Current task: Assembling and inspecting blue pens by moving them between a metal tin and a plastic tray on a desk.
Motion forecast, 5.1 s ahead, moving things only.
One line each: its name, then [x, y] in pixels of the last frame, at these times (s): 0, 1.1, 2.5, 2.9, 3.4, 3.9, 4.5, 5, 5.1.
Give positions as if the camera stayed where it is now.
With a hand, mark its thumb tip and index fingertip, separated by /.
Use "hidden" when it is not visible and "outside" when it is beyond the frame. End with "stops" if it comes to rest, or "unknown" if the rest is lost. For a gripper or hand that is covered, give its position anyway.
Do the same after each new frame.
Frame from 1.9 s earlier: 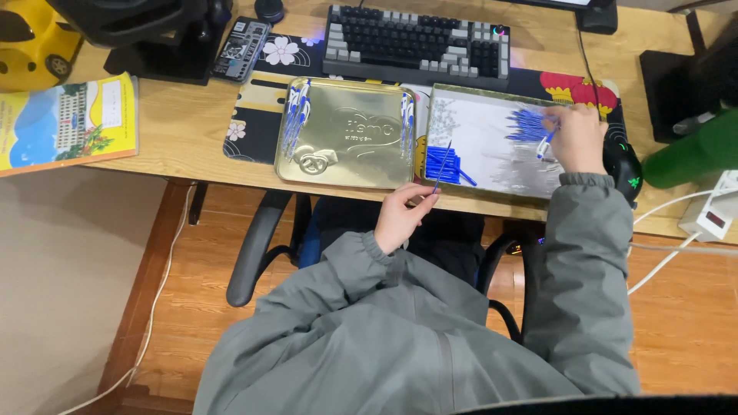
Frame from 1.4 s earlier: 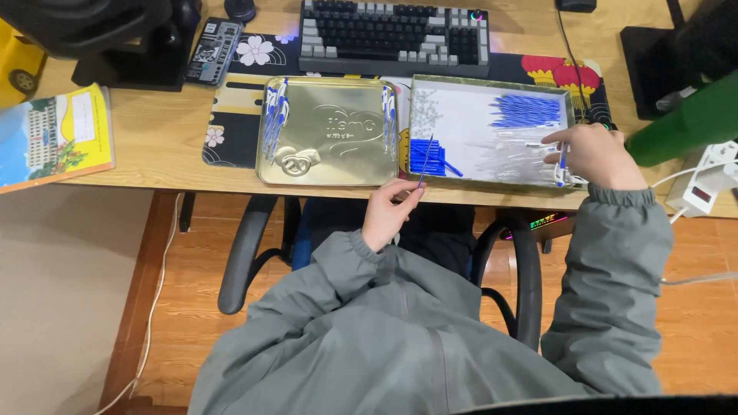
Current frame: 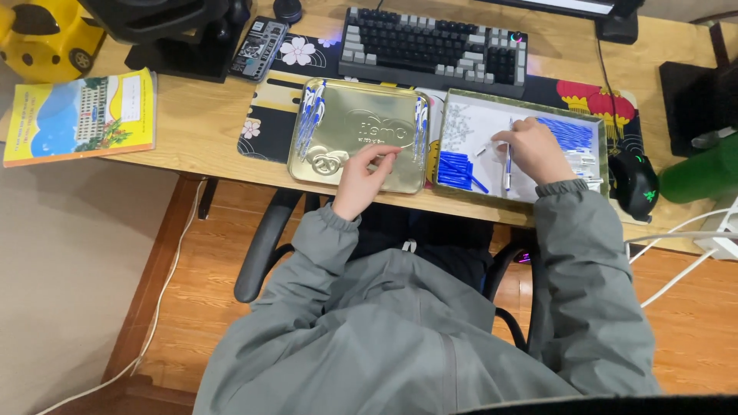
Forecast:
blue and white retractable pen: [509, 159] [557, 188] [547, 261] [525, 271] [533, 284] [503, 270] [500, 272] [492, 263] [492, 262]
blue and white retractable pen: hidden hidden [348, 131] [465, 234] [459, 227] [461, 221] [461, 221] [455, 209] [452, 206]
left hand: [390, 157]/[399, 151] [355, 147]/[354, 133] [338, 143]/[338, 136] [458, 234]/[474, 227] [460, 225]/[471, 211] [461, 227]/[466, 210] [458, 224]/[465, 210] [454, 210]/[462, 194] [452, 205]/[457, 186]
right hand: [500, 147]/[497, 143] [555, 165]/[544, 163] [542, 213]/[530, 207] [490, 239]/[494, 232] [529, 240]/[489, 217] [471, 233]/[471, 225] [467, 234]/[467, 228] [463, 226]/[463, 218] [465, 223]/[465, 213]

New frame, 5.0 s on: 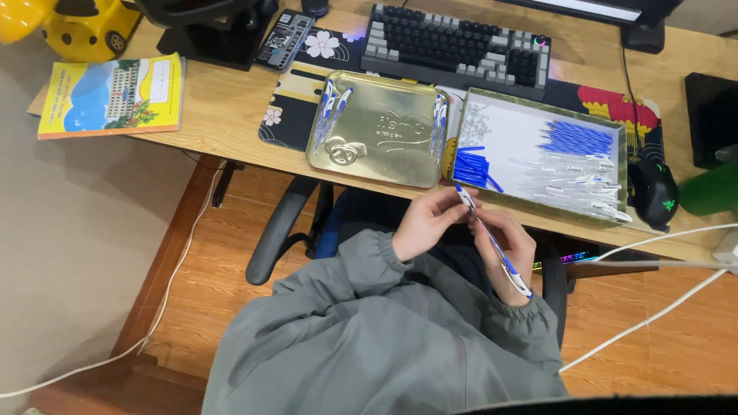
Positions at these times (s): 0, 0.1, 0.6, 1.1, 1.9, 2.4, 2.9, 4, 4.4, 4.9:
blue and white retractable pen: [503, 258] [504, 257] [500, 253] [547, 250] [475, 211] [491, 223] [500, 233] [581, 211] [611, 227] [544, 222]
blue and white retractable pen: [468, 204] [466, 200] [466, 213] [466, 208] [460, 196] [459, 215] [491, 192] [574, 181] [597, 206] hidden
blue pen plunger: hidden hidden [484, 212] [521, 204] [471, 176] hidden hidden hidden hidden hidden
thin blue ink refill: hidden hidden hidden hidden hidden hidden hidden [468, 169] [473, 171] [495, 199]
left hand: [467, 205]/[476, 189] [466, 200]/[472, 182] [478, 219]/[481, 201] [468, 211]/[477, 201] [461, 200]/[468, 188] [451, 188]/[456, 166] [463, 200]/[473, 194] [456, 193]/[457, 184] [458, 194]/[463, 189] [472, 215]/[474, 207]
right hand: [476, 221]/[477, 212] [478, 217]/[479, 207] [481, 216]/[486, 207] [527, 206]/[525, 200] [467, 189]/[462, 177] [477, 194]/[473, 183] [480, 194]/[486, 188] [567, 181]/[566, 176] [597, 207]/[595, 201] [519, 194]/[512, 177]

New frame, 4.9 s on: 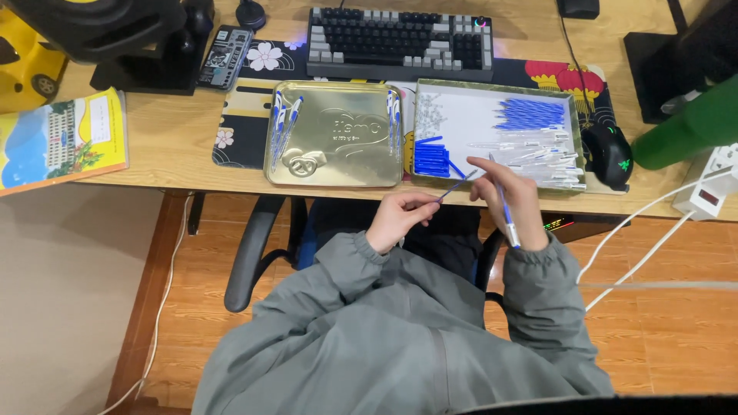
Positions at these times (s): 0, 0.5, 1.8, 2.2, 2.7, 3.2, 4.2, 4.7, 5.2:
blue and white retractable pen: [504, 202] [473, 115] [554, 118] [518, 182] [515, 205] [607, 163] [612, 176] [614, 176] [607, 180]
thin blue ink refill: [457, 186] [442, 163] [534, 97] hidden hidden hidden hidden hidden hidden
blue and white retractable pen: [289, 123] [289, 123] [286, 117] [347, 125] [449, 199] [448, 195] [439, 193] stops
left hand: [437, 205]/[438, 196] [429, 192]/[428, 185] [316, 148]/[312, 137] [334, 151]/[340, 132] [432, 209]/[445, 193] [428, 203]/[445, 191] [423, 202]/[438, 188] [425, 205]/[441, 193] [425, 205]/[442, 193]
right hand: [476, 178]/[467, 162] [451, 102]/[458, 110] [541, 93]/[543, 91] [490, 153]/[483, 150] [488, 175]/[478, 161] [596, 153]/[622, 134] [593, 166]/[612, 150] [607, 153]/[609, 142] [599, 158]/[597, 145]

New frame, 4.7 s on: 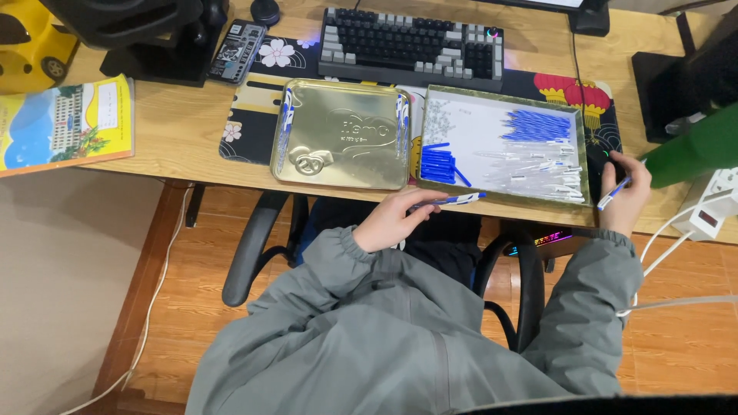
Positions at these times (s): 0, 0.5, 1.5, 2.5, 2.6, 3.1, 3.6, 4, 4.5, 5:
blue and white retractable pen: [617, 190] [610, 193] [524, 235] [471, 247] [470, 246] [453, 230] [455, 231] [467, 239] [513, 241] [453, 198]
blue and white retractable pen: [450, 201] [449, 201] [458, 218] [414, 183] [413, 184] [404, 178] [411, 183] [421, 187] [417, 192] [377, 159]
blue pen plunger: hidden hidden hidden hidden hidden hidden hidden [406, 185] [486, 194] [437, 171]
left hand: [430, 207]/[447, 196] [431, 207]/[448, 196] [445, 218]/[459, 210] [413, 182]/[415, 165] [413, 183]/[411, 162] [405, 180]/[401, 170] [414, 186]/[408, 177] [420, 191]/[414, 179] [421, 193]/[426, 185] [380, 164]/[378, 148]
right hand: [611, 166]/[614, 156] [603, 171]/[602, 158] [502, 214]/[495, 195] [442, 211]/[445, 197] [440, 211]/[443, 200] [418, 191]/[419, 186] [423, 194]/[421, 191] [452, 200]/[437, 187] [499, 194]/[493, 190] [435, 175]/[436, 169]

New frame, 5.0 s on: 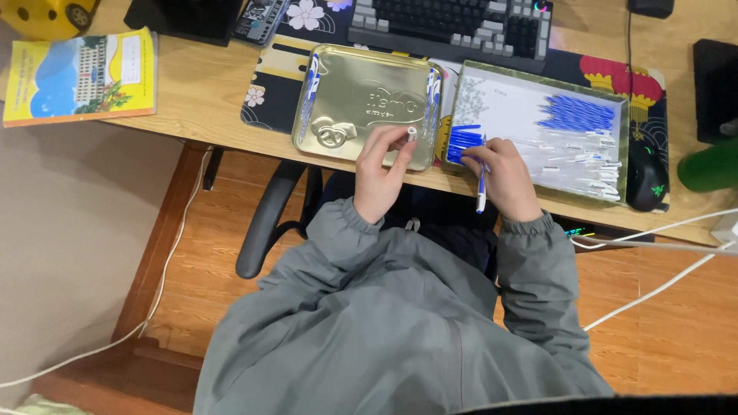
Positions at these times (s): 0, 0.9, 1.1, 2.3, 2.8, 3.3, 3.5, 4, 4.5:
blue and white retractable pen: [482, 184] [497, 197] [503, 192] [597, 146] [560, 151] [503, 85] [505, 117] [562, 117] [603, 123]
blue and white retractable pen: [408, 136] [487, 164] [499, 156] [615, 75] [523, 107] hidden hidden hidden hidden
thin blue ink refill: hidden hidden hidden [469, 150] [467, 139] [445, 110] [438, 114] [534, 83] [582, 98]
left hand: [411, 142]/[411, 125] [443, 168]/[448, 170] [452, 178]/[455, 175] [446, 174]/[449, 172] [441, 165]/[442, 160] [428, 147]/[428, 143] [424, 145]/[427, 142] [417, 140]/[425, 129] [406, 129]/[415, 120]
right hand: [465, 158]/[467, 152] [468, 164]/[472, 151] [480, 155]/[481, 141] [589, 77]/[574, 68] [503, 100]/[517, 127] [492, 87]/[497, 80] [451, 109]/[447, 98] [531, 96]/[533, 84] [592, 106]/[597, 98]

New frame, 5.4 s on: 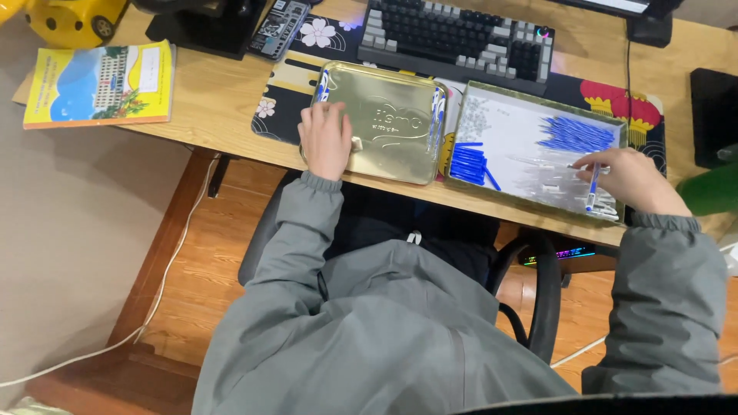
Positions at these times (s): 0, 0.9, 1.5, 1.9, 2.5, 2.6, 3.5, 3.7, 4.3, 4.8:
blue and white retractable pen: [594, 184] [563, 275] [510, 262] [506, 264] [514, 258] [514, 258] [509, 259] [513, 253] [505, 253] [513, 259]
blue and white retractable pen: [322, 98] [394, 130] [473, 228] [465, 209] [464, 212] [463, 211] [460, 208] [463, 210] [468, 218] [476, 222]
left hand: [344, 117]/[344, 109] [375, 158]/[395, 116] [474, 233]/[487, 219] [469, 216]/[470, 200] [471, 221]/[469, 208] [471, 221]/[469, 208] [467, 217]/[464, 205] [464, 217]/[465, 205] [471, 219]/[477, 208] [476, 222]/[481, 216]
right hand: [582, 173]/[575, 169] [555, 219]/[545, 215] [484, 226]/[487, 213] [478, 224]/[480, 208] [475, 222]/[480, 210] [475, 222]/[476, 215] [470, 222]/[471, 221] [473, 220]/[470, 217] [476, 221]/[480, 215] [486, 222]/[489, 217]

